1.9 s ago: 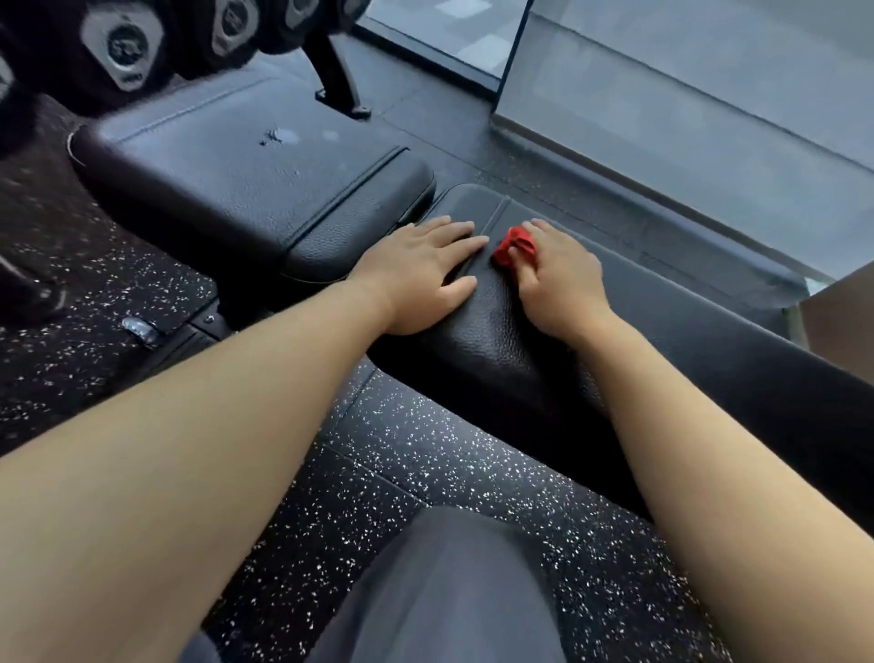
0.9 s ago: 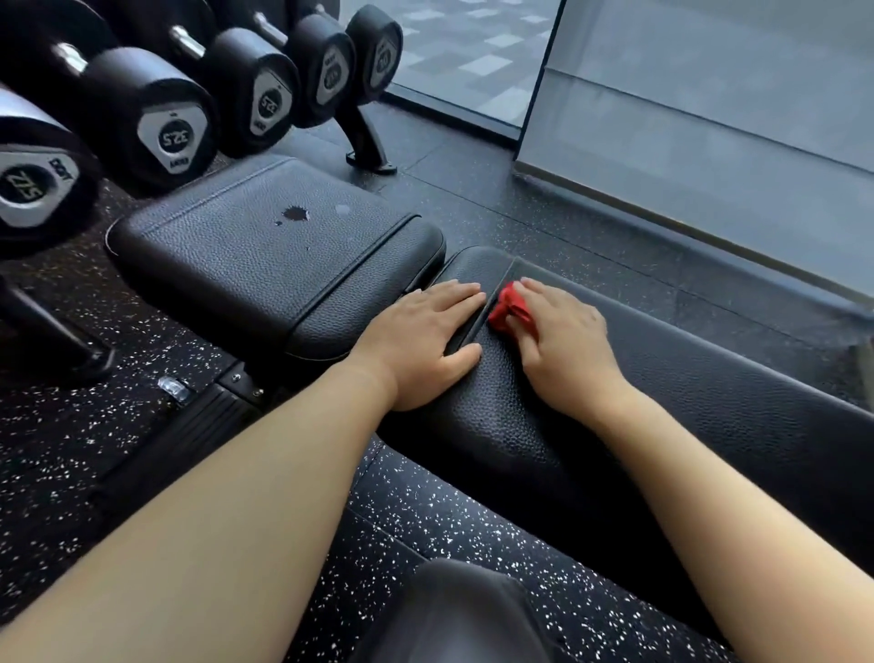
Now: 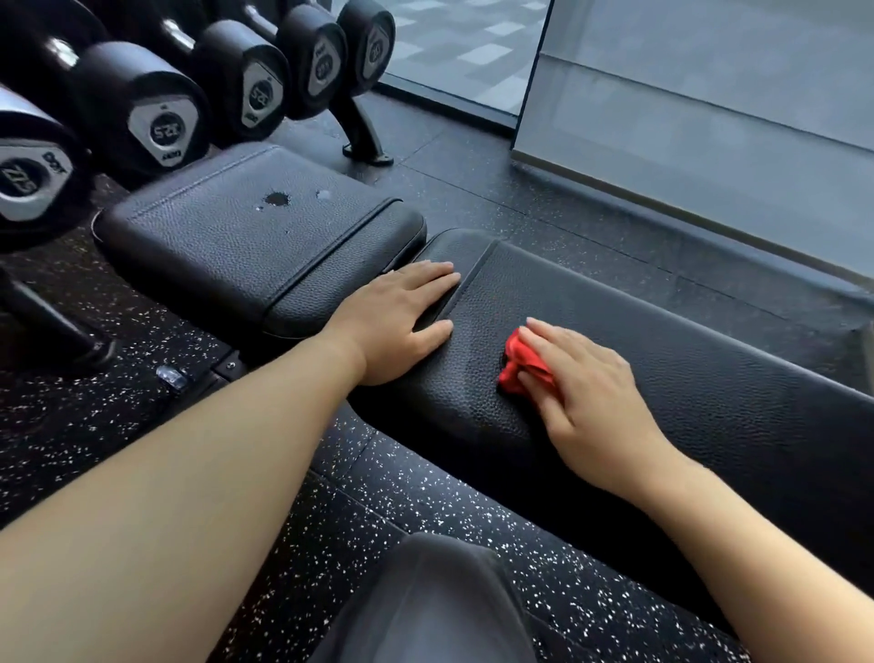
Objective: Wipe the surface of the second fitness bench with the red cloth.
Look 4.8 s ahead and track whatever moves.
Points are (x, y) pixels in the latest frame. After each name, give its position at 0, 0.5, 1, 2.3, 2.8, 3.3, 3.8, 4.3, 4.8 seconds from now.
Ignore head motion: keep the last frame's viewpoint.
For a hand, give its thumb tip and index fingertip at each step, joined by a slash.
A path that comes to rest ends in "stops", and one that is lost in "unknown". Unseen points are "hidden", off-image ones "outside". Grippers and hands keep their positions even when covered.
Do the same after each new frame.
red cloth: (522, 361) (490, 320) (419, 322) (383, 352) (395, 296) (444, 247) (412, 291) (453, 222) (501, 238)
left hand: (451, 322)/(459, 270) (438, 325)/(449, 281) (364, 299)/(379, 258) (335, 304)/(342, 248) (347, 298)/(358, 247) (360, 282)/(371, 231) (358, 282)/(369, 234) stops
right hand: (523, 369)/(514, 333) (485, 323)/(486, 289) (409, 325)/(417, 291) (376, 361)/(388, 324) (389, 299)/(397, 268) (436, 246)/(438, 238) (403, 294)/(409, 271) (448, 220)/(453, 226) (495, 234)/(499, 243)

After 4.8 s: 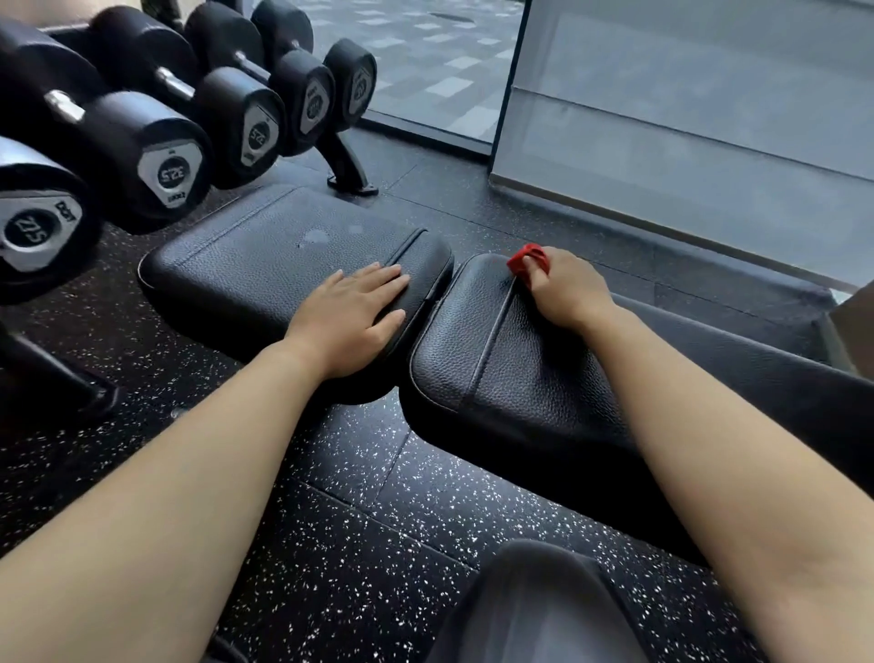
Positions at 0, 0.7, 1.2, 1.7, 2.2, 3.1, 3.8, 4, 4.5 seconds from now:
red cloth: (527, 260) (456, 346) (426, 381) (431, 384) (498, 378) (361, 281) (368, 253) (383, 233) (367, 218)
left hand: (402, 307)/(409, 266) (395, 303)/(401, 273) (381, 304)/(387, 272) (383, 310)/(387, 276) (385, 307)/(385, 275) (308, 255)/(315, 231) (307, 255)/(313, 222) stops
right hand: (523, 257)/(523, 265) (449, 346)/(444, 325) (421, 398)/(420, 360) (434, 392)/(429, 360) (495, 385)/(479, 355) (347, 277)/(357, 259) (354, 250)/(367, 235) (369, 232)/(381, 222) (360, 215)/(366, 207)

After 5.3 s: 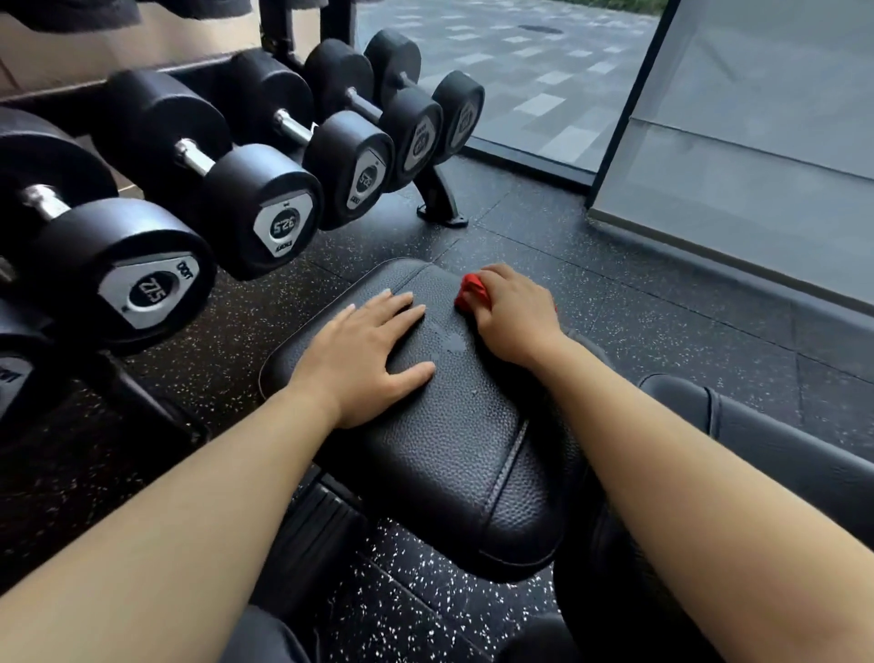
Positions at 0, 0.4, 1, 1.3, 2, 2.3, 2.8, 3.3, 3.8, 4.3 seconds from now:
red cloth: (472, 290) (469, 340) (465, 388) (431, 314) (446, 349) (418, 302) (401, 280) (398, 277) (393, 284) (358, 295)
left hand: (435, 366)/(429, 298) (433, 365)/(408, 290) (401, 358)/(399, 304) (399, 360)/(397, 297) (387, 353)/(374, 298) (377, 356)/(374, 296) (376, 357)/(374, 299) (375, 355)/(366, 295) (372, 353)/(356, 297) (314, 384)/(296, 329)
right hand: (464, 291)/(465, 276) (458, 340)/(456, 313) (459, 401)/(447, 358) (422, 314)/(422, 292) (432, 361)/(432, 324) (407, 307)/(407, 282) (394, 272)/(394, 261) (390, 279)/(393, 258) (381, 288)/(381, 269) (345, 297)/(347, 282)

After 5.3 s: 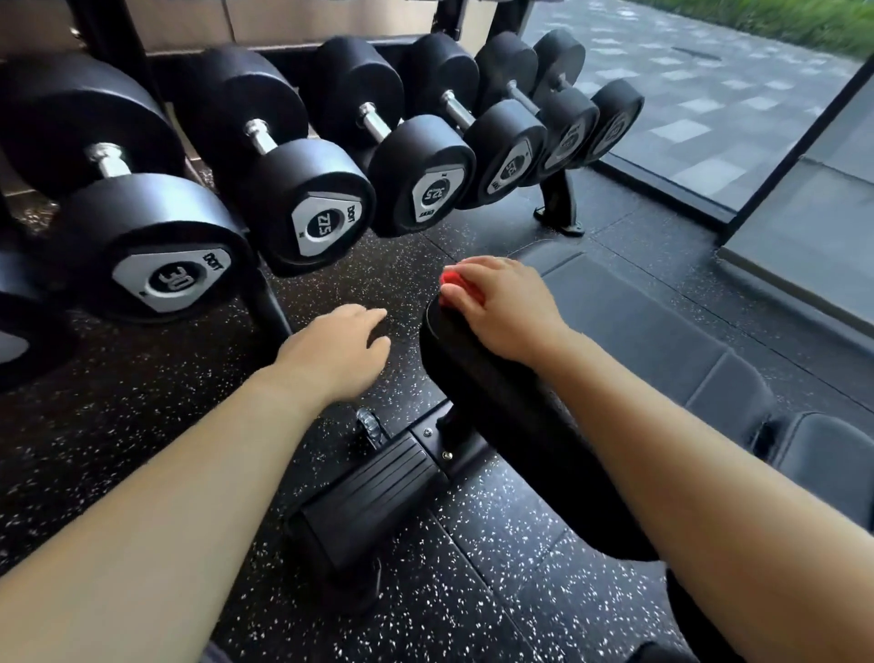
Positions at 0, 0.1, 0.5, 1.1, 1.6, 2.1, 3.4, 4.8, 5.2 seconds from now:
red cloth: (456, 283) (445, 310) (513, 376) (595, 425) (619, 458) (676, 400) (668, 311) (661, 387) (692, 425)
left hand: (383, 332)/(383, 303) (368, 333)/(367, 306) (397, 318)/(400, 291) (518, 310)/(531, 273) (556, 341)/(559, 304) (558, 348)/(566, 312) (565, 340)/(577, 306) (563, 362)/(574, 327) (573, 410)/(576, 366)
right hand: (444, 281)/(443, 274) (432, 315)/(431, 290) (507, 384)/(505, 346) (586, 435)/(591, 395) (615, 469)/(618, 424) (663, 400)/(672, 367) (661, 309)/(662, 309) (633, 383)/(646, 353) (675, 395)/(657, 384)

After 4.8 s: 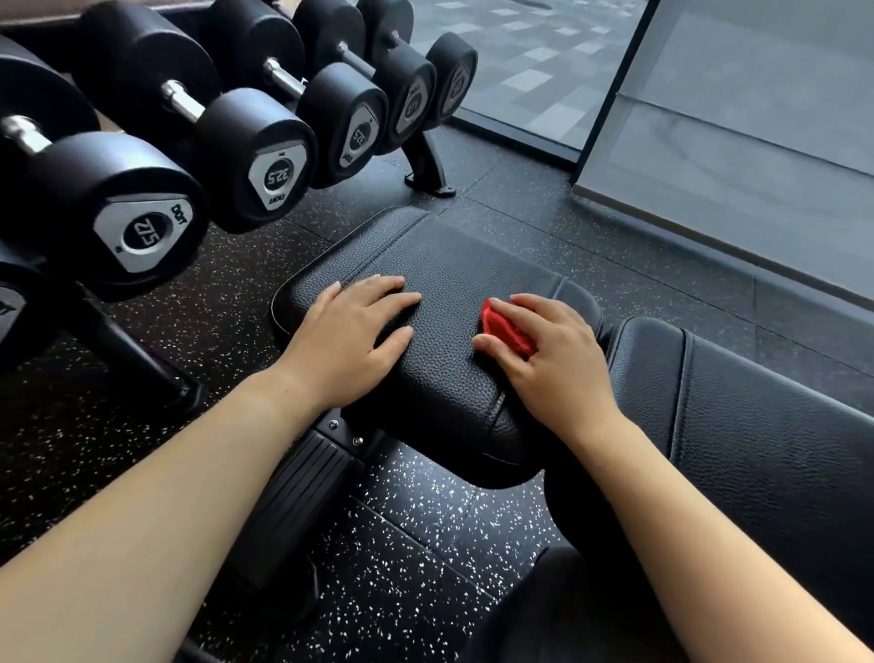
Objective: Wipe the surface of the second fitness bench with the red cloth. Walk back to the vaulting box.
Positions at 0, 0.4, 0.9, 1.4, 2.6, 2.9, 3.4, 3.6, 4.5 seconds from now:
red cloth: (504, 328) (524, 357) (477, 641) hidden hidden hidden hidden hidden hidden
left hand: (412, 326)/(423, 290) (420, 371)/(425, 328) unknown
right hand: (478, 331)/(489, 299) (504, 334)/(494, 327) (461, 594)/(428, 526) unknown

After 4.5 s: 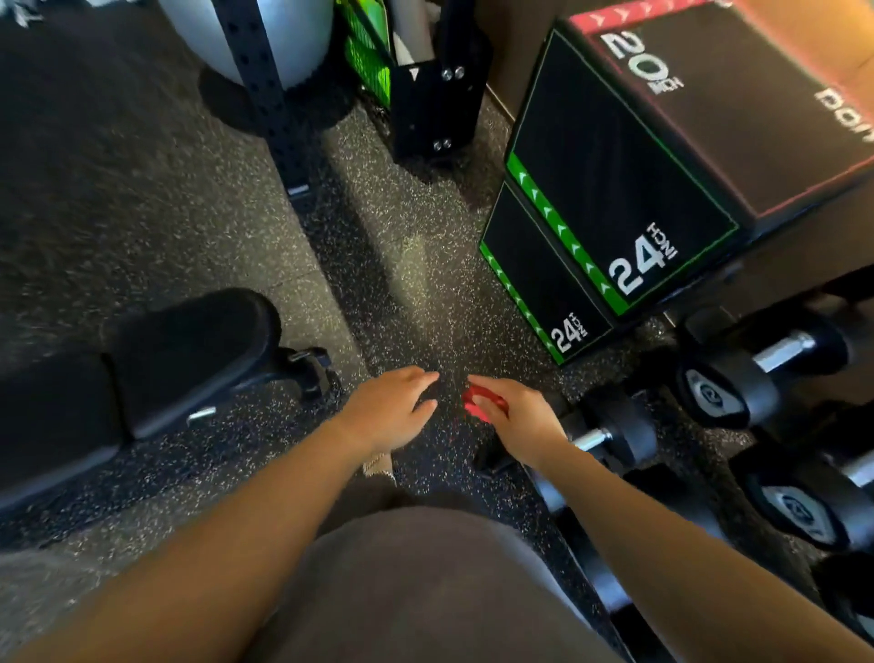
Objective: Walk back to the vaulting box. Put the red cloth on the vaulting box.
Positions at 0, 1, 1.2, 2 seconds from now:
red cloth: (482, 402) (530, 190) (577, 130) (650, 5)
left hand: (437, 398)/(439, 366) (506, 161)/(507, 151) (554, 106)/(554, 98) outside
right hand: (476, 397)/(469, 377) (531, 177)/(526, 166) (578, 119)/(574, 109) outside

